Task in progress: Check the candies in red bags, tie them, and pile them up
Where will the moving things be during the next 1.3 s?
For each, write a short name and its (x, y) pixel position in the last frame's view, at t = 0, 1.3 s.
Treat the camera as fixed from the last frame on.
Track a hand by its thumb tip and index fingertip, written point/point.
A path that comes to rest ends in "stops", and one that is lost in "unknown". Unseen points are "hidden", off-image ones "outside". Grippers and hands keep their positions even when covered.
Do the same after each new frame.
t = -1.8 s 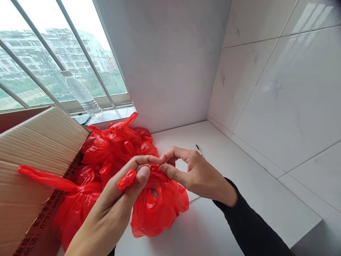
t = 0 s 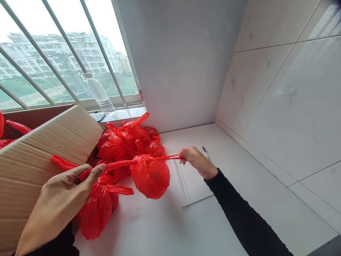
small red plastic candy bag: (151, 176) (141, 197)
left hand: (106, 167)/(97, 181) outside
right hand: (176, 153)/(185, 162) outside

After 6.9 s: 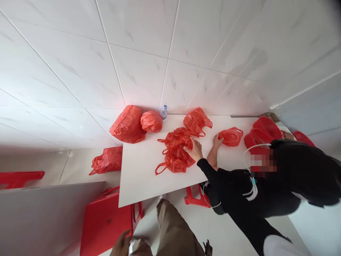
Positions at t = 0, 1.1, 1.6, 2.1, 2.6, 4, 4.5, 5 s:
bunch of red plastic candy bags: (176, 155) (174, 164) (156, 185) (156, 184) (156, 180) (158, 180) (155, 173) (153, 192)
small red plastic candy bag: hidden hidden hidden hidden hidden (190, 150) (190, 150) (175, 166)
left hand: (132, 228)/(129, 228) (169, 180)/(166, 180) (151, 185)/(145, 188) (152, 183)/(149, 185) (153, 179)/(147, 181) (151, 178)/(146, 180) (150, 171)/(147, 173) (141, 199)/(140, 200)
right hand: (187, 145)/(189, 140) (167, 160)/(164, 156) (163, 173)/(161, 166) (166, 172)/(163, 169) (178, 152)/(175, 146) (171, 151)/(169, 146) (171, 168)/(166, 164) (178, 166)/(179, 163)

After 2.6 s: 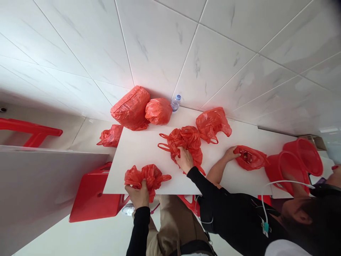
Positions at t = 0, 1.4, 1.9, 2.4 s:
bunch of red plastic candy bags: (145, 178) (147, 179) (146, 171) (139, 189)
small red plastic candy bag: hidden (193, 157) (193, 157) (170, 169)
left hand: (141, 177)/(136, 176) (139, 176)/(134, 175) (140, 167)/(137, 167) (123, 195)/(122, 194)
right hand: (177, 155)/(176, 146) (170, 152)/(170, 145) (164, 173)/(159, 167) (173, 170)/(175, 167)

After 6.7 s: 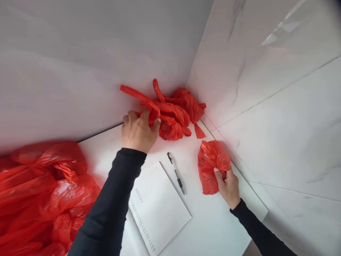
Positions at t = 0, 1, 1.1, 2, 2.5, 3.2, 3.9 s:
bunch of red plastic candy bags: (172, 114) (174, 133) stops
small red plastic candy bag: (213, 166) (230, 185) (228, 184) outside outside outside outside
left hand: (158, 124)/(152, 114) outside outside outside outside outside unknown
right hand: (215, 169)/(216, 165) (234, 201)/(236, 182) (231, 201)/(236, 179) outside outside outside outside

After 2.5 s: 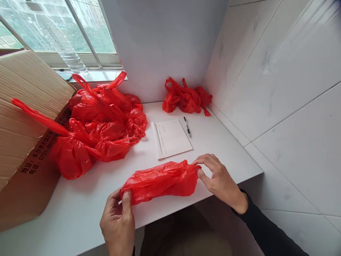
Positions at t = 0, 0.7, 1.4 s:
small red plastic candy bag: (161, 181) (154, 187) (148, 195)
left hand: (130, 191)/(128, 184) (138, 190)/(127, 176) (121, 194)/(120, 192)
right hand: (197, 169)/(192, 166) (189, 175)/(185, 159) (176, 190)/(165, 185)

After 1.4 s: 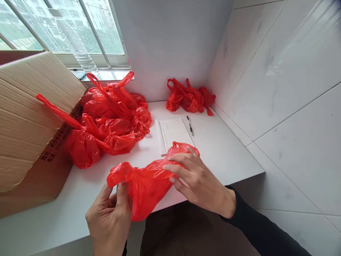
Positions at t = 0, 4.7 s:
small red plastic candy bag: (152, 183) (165, 197)
left hand: (128, 181)/(127, 181) (132, 195)/(129, 202)
right hand: (177, 179)/(168, 174) (179, 182)/(177, 175)

